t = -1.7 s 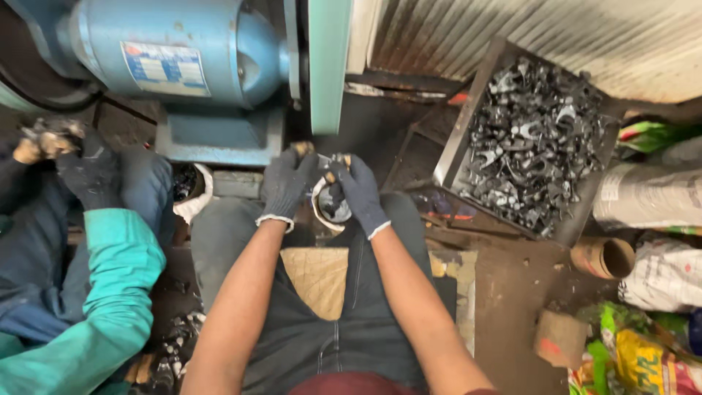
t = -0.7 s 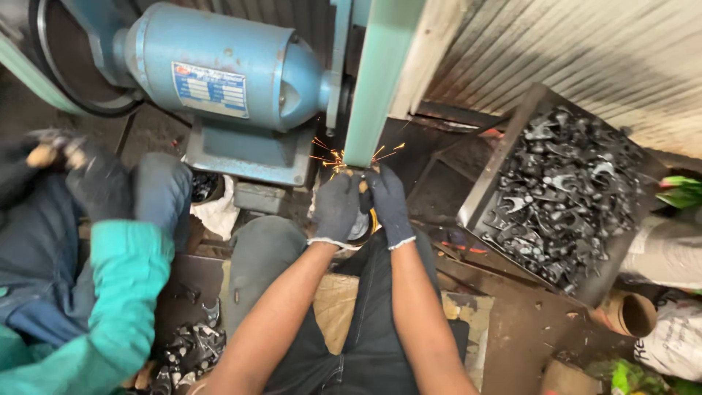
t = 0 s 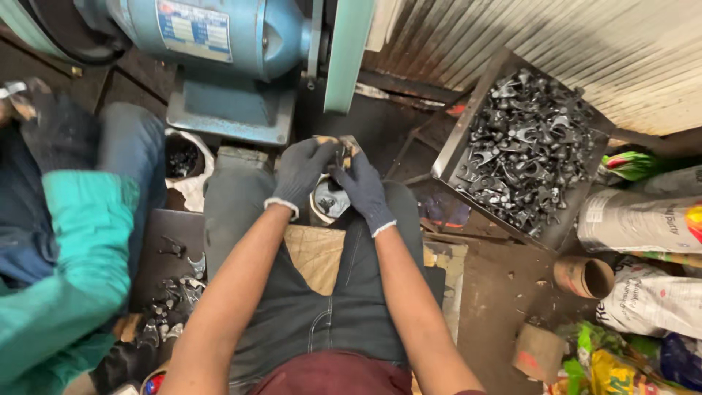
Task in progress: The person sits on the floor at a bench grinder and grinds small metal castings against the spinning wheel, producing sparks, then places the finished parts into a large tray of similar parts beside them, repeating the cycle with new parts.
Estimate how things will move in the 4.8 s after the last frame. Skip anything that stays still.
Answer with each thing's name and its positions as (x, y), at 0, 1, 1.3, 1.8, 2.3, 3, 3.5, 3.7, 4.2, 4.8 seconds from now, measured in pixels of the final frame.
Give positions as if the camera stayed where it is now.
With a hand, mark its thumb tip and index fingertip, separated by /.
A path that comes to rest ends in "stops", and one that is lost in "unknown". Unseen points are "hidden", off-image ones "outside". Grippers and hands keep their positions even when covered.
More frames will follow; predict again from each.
small forked metal casting: (342, 151) (338, 136) (337, 139) (338, 154) (336, 132) (352, 125) (446, 137) hidden hidden hidden
small forked metal casting: hidden hidden hidden hidden hidden hidden hidden hidden (507, 167) (361, 175)
left hand: (333, 149)/(329, 149) (327, 141)/(328, 150) (330, 138)/(330, 141) (331, 147)/(333, 160) (328, 135)/(333, 143) (344, 144)/(350, 145) (347, 166)/(343, 162) (360, 181)/(351, 179) (350, 191)/(345, 184) (358, 184)/(358, 158)
right hand: (335, 172)/(347, 147) (333, 151)/(328, 138) (332, 151)/(329, 135) (332, 170)/(331, 143) (334, 138)/(328, 130) (357, 119)/(362, 111) (434, 154)/(454, 144) (477, 187)/(489, 187) (494, 166)/(507, 163) (371, 179)/(373, 160)

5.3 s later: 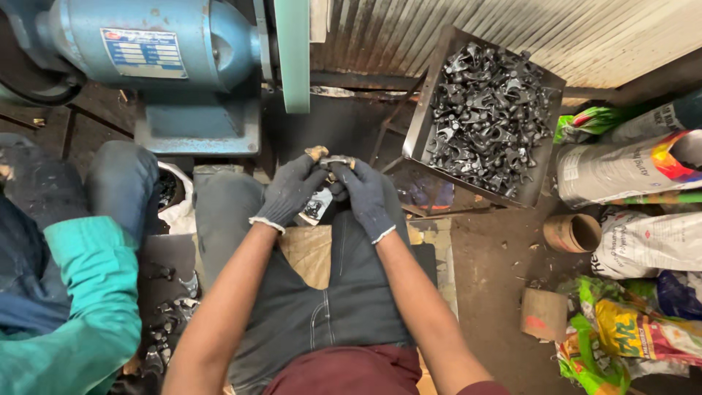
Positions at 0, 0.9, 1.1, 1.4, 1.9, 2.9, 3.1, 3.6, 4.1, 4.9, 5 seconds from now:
small forked metal casting: (335, 162) (296, 144) (307, 137) (322, 145) (324, 131) (298, 139) (308, 142) (308, 144) (298, 137) (315, 135) (319, 135)
left hand: (324, 169)/(321, 151) (286, 144)/(280, 159) (310, 133)/(309, 143) (312, 148)/(306, 158) (317, 134)/(313, 143) (292, 138)/(292, 148) (303, 137)/(302, 150) (301, 153)/(299, 144) (290, 141)/(286, 152) (313, 136)/(311, 146) (313, 138)/(309, 146)
right hand: (337, 169)/(330, 162) (302, 147)/(299, 145) (325, 141)/(323, 136) (327, 153)/(324, 148) (332, 136)/(328, 133) (306, 146)/(304, 149) (316, 147)/(313, 152) (315, 145)/(309, 148) (301, 141)/(302, 145) (326, 135)/(323, 134) (326, 142)/(326, 135)

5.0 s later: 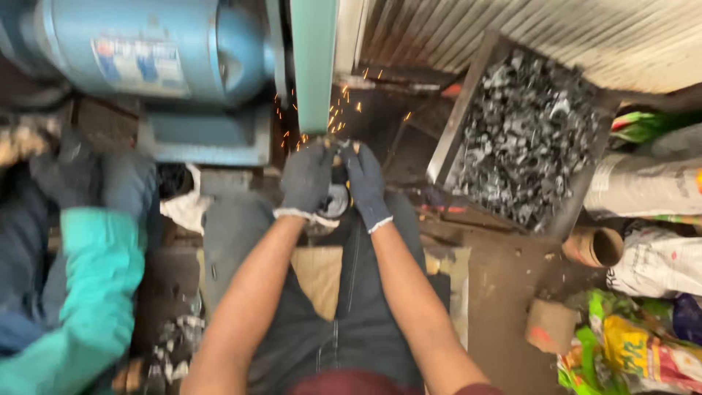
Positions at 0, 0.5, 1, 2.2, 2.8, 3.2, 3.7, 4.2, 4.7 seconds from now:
small forked metal casting: (339, 145) (330, 176) (319, 145) (324, 153) (337, 152) (336, 130) hidden hidden hidden
left hand: (332, 149)/(327, 155) (323, 178)/(331, 179) (310, 147)/(316, 156) (315, 154)/(320, 159) (329, 162)/(330, 172) (334, 153)/(339, 150) (337, 183)/(331, 174) (343, 204)/(337, 204) (356, 202)/(356, 193)
right hand: (345, 153)/(346, 145) (327, 196)/(321, 163) (313, 149)/(307, 148) (317, 169)/(311, 152) (339, 158)/(336, 141) (340, 123)/(342, 114) (441, 160)/(462, 151) (457, 172)/(483, 165) (481, 163)/(501, 155)

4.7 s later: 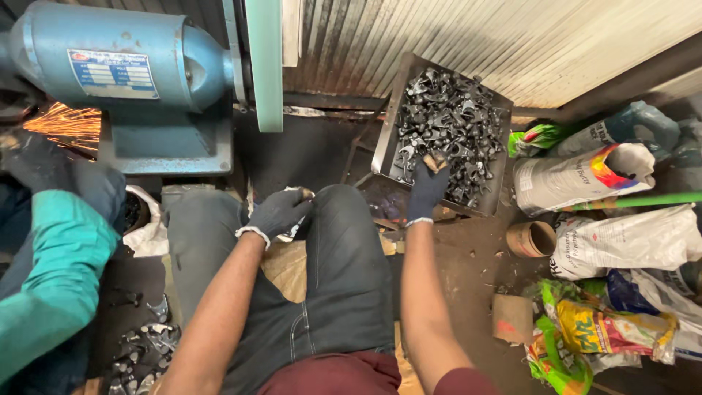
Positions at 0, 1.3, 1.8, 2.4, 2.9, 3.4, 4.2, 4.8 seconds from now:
small forked metal casting: (435, 158) (314, 193) (281, 169) (299, 151) (274, 154) (290, 162) (280, 159) (285, 170)
left hand: (313, 201)/(313, 195) (310, 196)/(306, 179) (282, 170)/(271, 176) (290, 153)/(293, 156) (269, 155)/(264, 164) (289, 166)/(273, 174) (274, 157)/(271, 167) (275, 176)/(270, 174)
right hand: (416, 158)/(430, 150) (321, 195)/(316, 200) (289, 171)/(284, 166) (305, 158)/(301, 155) (280, 157)/(275, 158) (293, 173)/(294, 168) (286, 166)/(283, 168) (290, 165)/(285, 168)

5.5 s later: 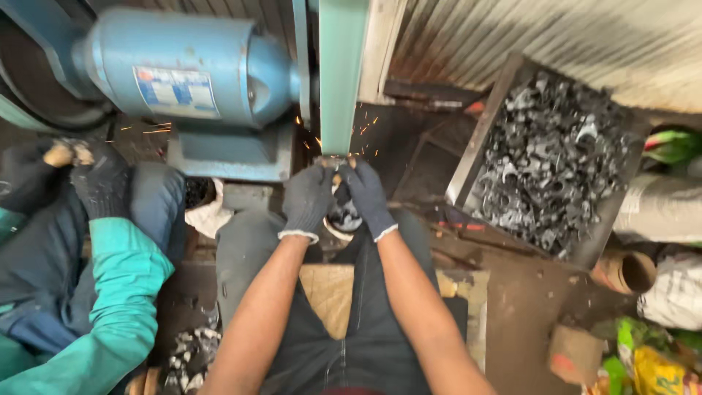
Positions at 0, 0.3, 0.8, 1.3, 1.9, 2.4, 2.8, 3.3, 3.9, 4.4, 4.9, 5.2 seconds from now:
small forked metal casting: (337, 162) (341, 160) (353, 175) (349, 183) (342, 169) (337, 164) (344, 180) (348, 175) (359, 152) hidden hidden hidden
small forked metal casting: hidden hidden hidden hidden hidden hidden hidden hidden hidden hidden (516, 161) (362, 200)
left hand: (329, 171)/(323, 180) (340, 166)/(335, 177) (345, 176)/(339, 179) (335, 189)/(342, 193) (335, 180)/(334, 179) (325, 159)/(325, 169) (337, 179)/(337, 182) (336, 175)/(334, 177) (351, 169)/(360, 166) (362, 210)/(354, 196) (370, 214)/(367, 207) (362, 213)/(360, 199)
right hand: (345, 168)/(342, 171) (356, 164)/(354, 161) (351, 190)/(363, 166) (341, 207)/(338, 175) (337, 184)/(327, 171) (332, 172)/(329, 155) (339, 193)/(332, 174) (341, 187)/(339, 167) (362, 141)/(363, 132) (475, 187)/(504, 175) (482, 166)/(502, 160) (360, 218)/(382, 195)

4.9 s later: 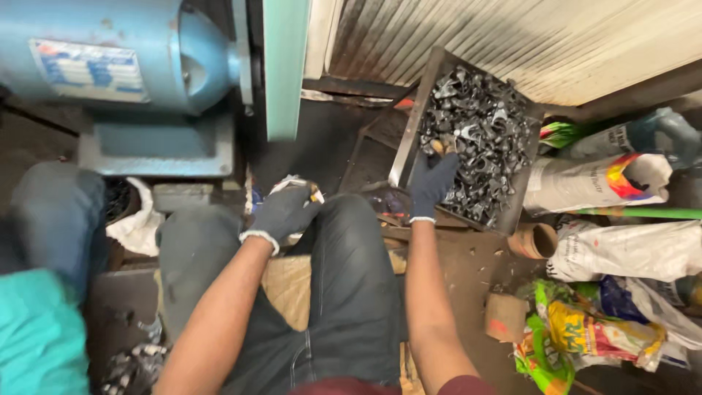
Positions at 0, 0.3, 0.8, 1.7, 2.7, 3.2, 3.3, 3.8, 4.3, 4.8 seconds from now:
small forked metal casting: (445, 145) (309, 189) (306, 168) (310, 167) (285, 160) (284, 158) (288, 156) (294, 168) (280, 169) (285, 155)
left hand: (319, 202)/(315, 197) (312, 201)/(308, 189) (293, 186)/(284, 169) (300, 173)/(294, 170) (280, 158)/(277, 162) (282, 158)/(277, 171) (289, 154)/(285, 167) (285, 173)/(284, 164) (274, 169)/(265, 180) (279, 161)/(270, 170)
right hand: (417, 150)/(434, 145) (309, 208)/(329, 184) (309, 180)/(300, 177) (311, 175)/(305, 166) (294, 166)/(292, 163) (293, 167)/(291, 173) (298, 164)/(297, 171) (298, 169)/(290, 166) (292, 171)/(291, 175) (293, 162)/(291, 159)

